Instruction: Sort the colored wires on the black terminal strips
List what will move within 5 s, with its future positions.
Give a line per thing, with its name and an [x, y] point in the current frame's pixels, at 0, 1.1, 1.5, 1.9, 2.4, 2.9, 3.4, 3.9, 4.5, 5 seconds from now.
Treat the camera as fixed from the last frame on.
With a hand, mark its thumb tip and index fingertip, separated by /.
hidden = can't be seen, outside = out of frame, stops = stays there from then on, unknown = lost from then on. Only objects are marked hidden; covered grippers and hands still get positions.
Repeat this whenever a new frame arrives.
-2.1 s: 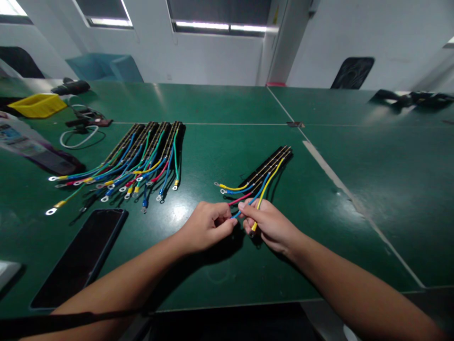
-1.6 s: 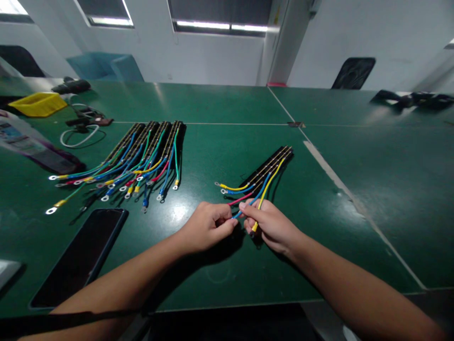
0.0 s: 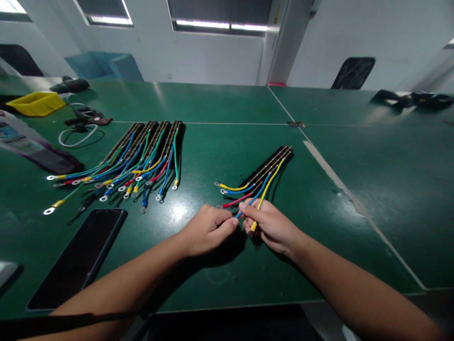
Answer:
left hand: [238, 222]/[227, 237] [239, 233]/[233, 226] [239, 230]/[240, 224] [238, 228]/[239, 224] [236, 222]/[237, 225] [237, 222]/[239, 223] [236, 222]/[238, 223] [236, 218]/[234, 223] [236, 217]/[234, 224] [235, 225]/[228, 229]
right hand: [238, 204]/[243, 215] [240, 203]/[246, 216] [239, 206]/[245, 220] [236, 208]/[241, 222] [234, 209]/[238, 223] [235, 208]/[239, 223] [234, 208]/[239, 225] [232, 212]/[235, 225] [232, 213]/[236, 225] [238, 205]/[246, 222]

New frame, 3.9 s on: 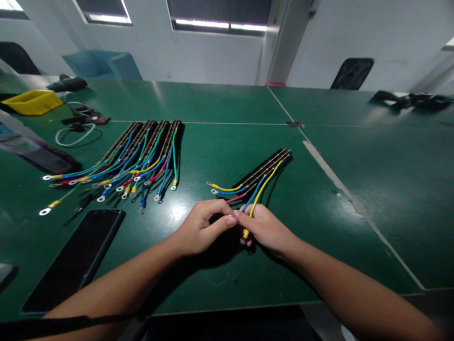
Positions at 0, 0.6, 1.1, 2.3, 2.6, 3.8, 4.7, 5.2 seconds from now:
left hand: [235, 218]/[233, 224] [235, 218]/[233, 225] [234, 226]/[227, 229] [236, 228]/[232, 231] [235, 227]/[231, 231] [235, 225]/[228, 223] stops
right hand: [231, 213]/[233, 225] [231, 213]/[235, 225] [237, 206]/[245, 222] [240, 204]/[249, 220] [240, 202]/[248, 219] [241, 199]/[247, 220] [238, 201]/[243, 217] [238, 202]/[244, 222]

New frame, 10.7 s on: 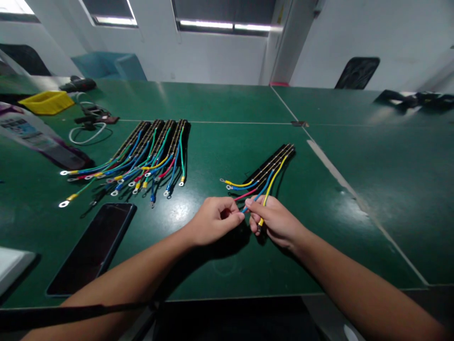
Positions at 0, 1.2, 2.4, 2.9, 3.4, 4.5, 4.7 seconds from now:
left hand: [244, 216]/[234, 223] [242, 220]/[230, 229] [246, 229]/[236, 230] [244, 222]/[245, 216] [244, 223]/[247, 219] [244, 220]/[245, 217] [244, 217]/[242, 217]

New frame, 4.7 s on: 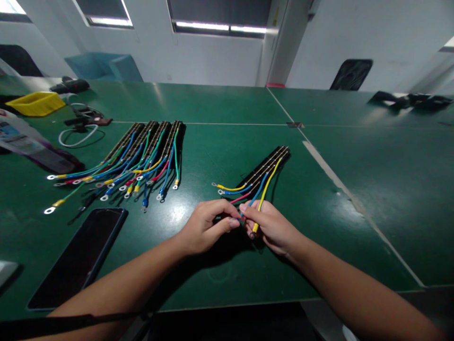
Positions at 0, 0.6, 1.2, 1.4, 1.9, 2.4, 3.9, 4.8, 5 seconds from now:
left hand: [238, 221]/[237, 221] [238, 223]/[239, 221] [238, 221]/[235, 223] [237, 225]/[236, 225] [236, 227]/[232, 231] [238, 226]/[233, 230] [237, 224]/[229, 223] [237, 221]/[232, 226] [237, 224]/[231, 226]

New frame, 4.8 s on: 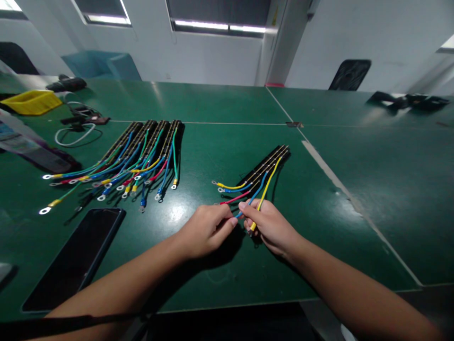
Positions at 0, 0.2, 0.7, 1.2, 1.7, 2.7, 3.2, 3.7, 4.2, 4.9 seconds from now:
left hand: [236, 221]/[231, 226] [236, 224]/[230, 226] [236, 222]/[231, 226] [237, 221]/[231, 227] [236, 222]/[230, 228] [236, 223]/[229, 228] [237, 224]/[227, 230] [236, 223]/[226, 228] [236, 221]/[225, 230] [235, 223]/[223, 231]

